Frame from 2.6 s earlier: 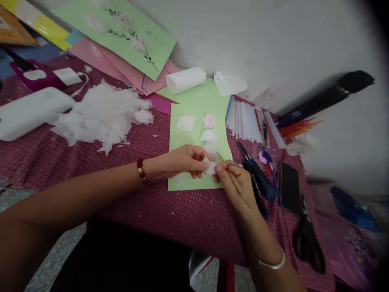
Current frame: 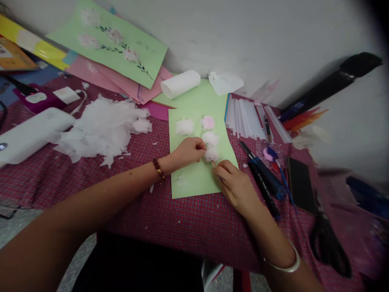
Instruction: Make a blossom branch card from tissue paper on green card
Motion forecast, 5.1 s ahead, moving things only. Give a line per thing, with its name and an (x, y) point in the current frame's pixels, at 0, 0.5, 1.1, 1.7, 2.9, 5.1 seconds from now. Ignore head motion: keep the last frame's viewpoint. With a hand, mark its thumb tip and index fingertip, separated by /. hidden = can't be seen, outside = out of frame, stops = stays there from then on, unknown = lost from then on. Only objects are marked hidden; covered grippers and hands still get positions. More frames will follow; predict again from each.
thin wooden brush: (224, 185) (253, 162) (244, 167) (245, 166) (238, 171) hidden
small white tissue piece: hidden hidden (190, 168) (206, 154) (213, 155) hidden
left hand: (202, 154)/(205, 154) (198, 154)/(199, 154) (181, 170)/(183, 169) (201, 153)/(202, 154) (203, 156)/(209, 156) (169, 162)/(163, 164)
right hand: (218, 176)/(212, 180) (241, 155)/(240, 160) (227, 164)/(226, 168) (228, 161)/(226, 162) (222, 166)/(219, 167) unknown

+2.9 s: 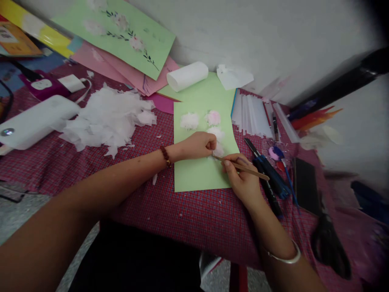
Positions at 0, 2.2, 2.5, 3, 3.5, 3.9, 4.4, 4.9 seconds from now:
thin wooden brush: (243, 168) hidden (257, 174) (248, 171) (275, 153) (250, 155) (248, 153) (267, 157)
small white tissue piece: hidden (172, 162) (226, 163) (230, 164) (217, 140) (212, 140) (210, 149) (220, 151)
left hand: (207, 151)/(213, 152) (174, 154)/(168, 156) (225, 165)/(221, 164) (233, 168)/(229, 156) (213, 141)/(211, 140) (208, 137)/(206, 138) (208, 148)/(207, 148) (213, 153)/(214, 152)

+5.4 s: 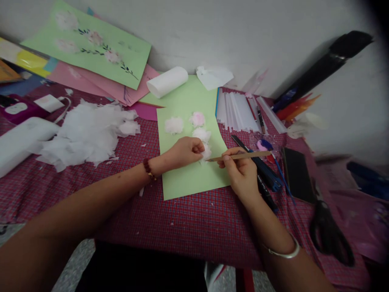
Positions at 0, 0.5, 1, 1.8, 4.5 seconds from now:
small white tissue piece: hidden (186, 168) (191, 168) (206, 154) hidden
left hand: (200, 157)/(201, 157) (187, 168)/(187, 169) (191, 166)/(191, 167) (202, 154)/(202, 157) (103, 151)/(109, 157)

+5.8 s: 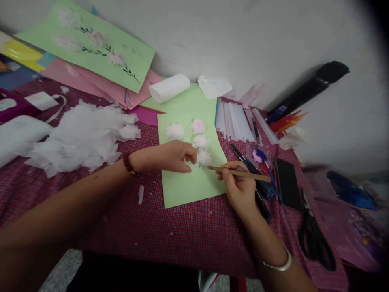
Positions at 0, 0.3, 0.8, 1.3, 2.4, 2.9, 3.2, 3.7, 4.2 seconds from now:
thin wooden brush: (240, 173) (233, 172) (243, 163) (229, 171) (226, 174) (246, 171) (236, 175) (235, 171) (235, 175)
small white tissue piece: (194, 168) (195, 168) (197, 168) (204, 161) (207, 165) (198, 143) (194, 147) (205, 160) (207, 159)
left hand: (186, 169)/(191, 166) (190, 168)/(188, 172) (189, 171)/(190, 174) (192, 167)/(194, 168) (204, 163)/(205, 159) (193, 143)/(192, 145) (189, 150)/(189, 146) (198, 164)/(199, 167) (200, 161)/(201, 162)
right hand: (224, 169)/(221, 171) (219, 170)/(217, 170) (233, 160)/(233, 162) (219, 171)/(216, 169) (213, 171)/(216, 171) (241, 161)/(226, 157) (219, 168)/(215, 172) (221, 164)/(217, 170) (222, 166)/(219, 176)

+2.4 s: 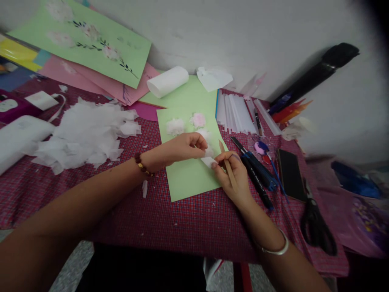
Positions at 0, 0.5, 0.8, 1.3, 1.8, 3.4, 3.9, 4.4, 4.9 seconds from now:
thin wooden brush: (228, 166) (247, 162) (238, 167) (237, 163) (237, 167) hidden hidden (238, 163) (240, 162)
small white tissue piece: (208, 158) (198, 136) (194, 141) (206, 154) (208, 152) (197, 157) (197, 157) hidden hidden
small white tissue piece: hidden hidden hidden hidden hidden hidden hidden (95, 166) (199, 148)
left hand: (206, 156)/(206, 153) (194, 137)/(193, 139) (190, 144)/(190, 140) (199, 158)/(200, 160) (201, 155)/(202, 155) (165, 197)/(158, 204) (61, 174)/(64, 175) (105, 165)/(101, 163) (196, 149)/(198, 149)
right hand: (214, 163)/(217, 163) (242, 153)/(227, 150) (220, 161)/(216, 165) (222, 157)/(219, 163) (224, 159)/(220, 169) unknown

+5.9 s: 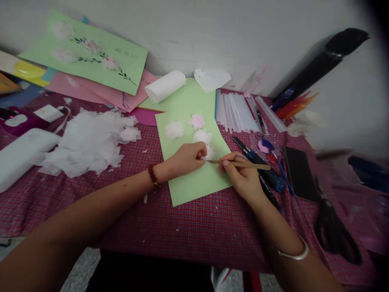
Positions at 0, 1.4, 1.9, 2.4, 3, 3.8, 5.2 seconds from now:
thin wooden brush: (240, 164) hidden hidden (244, 162) (236, 162) (239, 165) (250, 162)
small white tissue piece: (207, 157) (198, 158) (198, 158) hidden hidden hidden hidden
small white tissue piece: hidden hidden (85, 171) (98, 164) (199, 154) (207, 154) (203, 157)
left hand: (201, 161)/(204, 159) (186, 182)/(188, 183) (95, 172)/(99, 172) (109, 158)/(106, 161) (197, 155)/(196, 155) (198, 158)/(199, 160) (197, 157)/(203, 155)

